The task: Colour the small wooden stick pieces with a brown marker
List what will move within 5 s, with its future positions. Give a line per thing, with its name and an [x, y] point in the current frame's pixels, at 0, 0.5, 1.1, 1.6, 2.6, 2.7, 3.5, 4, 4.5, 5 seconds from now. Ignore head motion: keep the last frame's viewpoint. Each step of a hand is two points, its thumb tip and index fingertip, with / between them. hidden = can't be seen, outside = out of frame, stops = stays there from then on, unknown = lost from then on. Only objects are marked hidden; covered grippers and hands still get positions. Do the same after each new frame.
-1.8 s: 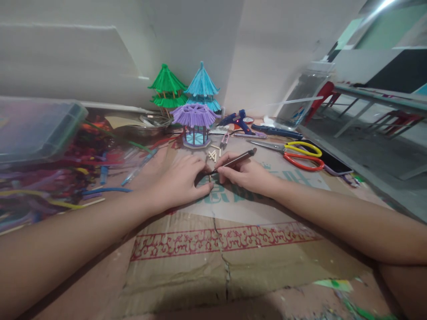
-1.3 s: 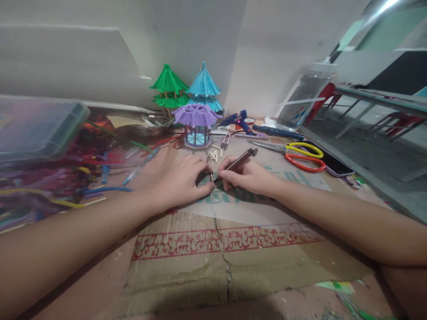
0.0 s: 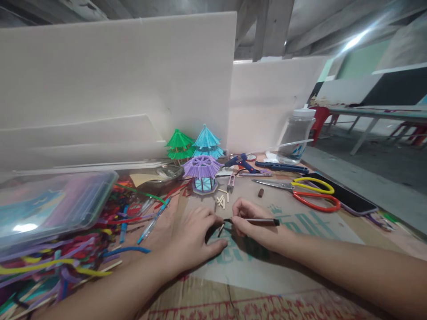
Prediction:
brown marker pen: [252, 221] [251, 212] [251, 213] [250, 213] [252, 216] [251, 217] [245, 219] [245, 220] stops
left hand: [226, 243]/[223, 229] [215, 240]/[228, 226] [208, 239]/[229, 225] [211, 239]/[224, 230] [218, 240]/[222, 227] stops
right hand: [230, 220]/[236, 218] [228, 208]/[235, 210] [228, 211]/[234, 211] [228, 211]/[233, 210] [229, 218]/[235, 212] [228, 222]/[235, 215] [223, 224]/[233, 224] [223, 227]/[232, 225] [223, 231]/[233, 228] [223, 235]/[234, 230]

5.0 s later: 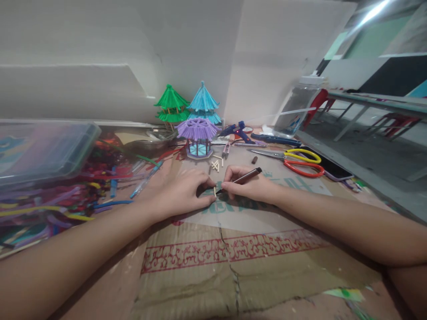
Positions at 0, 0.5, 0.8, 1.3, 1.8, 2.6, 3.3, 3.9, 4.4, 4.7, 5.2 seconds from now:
left hand: [213, 197]/[212, 190] [213, 197]/[212, 190] [213, 197]/[212, 190] [212, 197]/[210, 190] [215, 191]/[216, 181] [215, 192]/[215, 184] [212, 192]/[210, 186] stops
right hand: [217, 190]/[227, 187] [217, 191]/[227, 187] [217, 192]/[227, 188] [218, 185]/[226, 184] [224, 176]/[229, 176] [222, 178]/[227, 178] [221, 180]/[226, 181] [220, 181]/[225, 182] stops

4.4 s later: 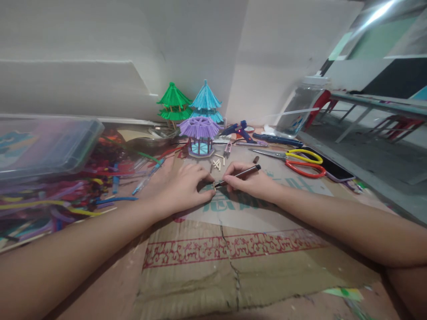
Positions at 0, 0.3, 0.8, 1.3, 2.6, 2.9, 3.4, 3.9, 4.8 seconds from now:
left hand: [213, 190]/[211, 184] [213, 190]/[211, 184] [213, 190]/[211, 184] [212, 189]/[211, 184] [210, 193]/[206, 195] stops
right hand: [221, 180]/[226, 182] [222, 179]/[226, 180] [222, 179]/[227, 183] [221, 181]/[227, 183] [225, 175]/[227, 172] stops

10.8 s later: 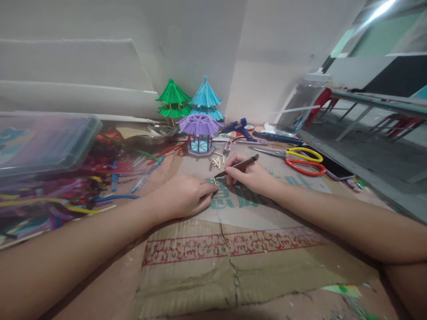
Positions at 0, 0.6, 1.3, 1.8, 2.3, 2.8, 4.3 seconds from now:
left hand: [210, 194]/[213, 194] [210, 194]/[213, 194] [211, 195]/[215, 193] [210, 195]/[216, 193] [210, 195]/[215, 193] [210, 194]/[215, 193] [214, 190]/[220, 173]

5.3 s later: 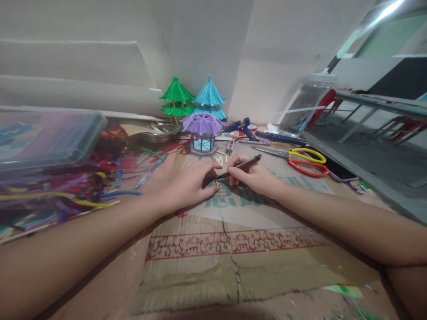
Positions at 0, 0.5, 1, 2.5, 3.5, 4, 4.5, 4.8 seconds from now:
left hand: [217, 186]/[221, 171] [214, 181]/[220, 170] [210, 179]/[217, 181] stops

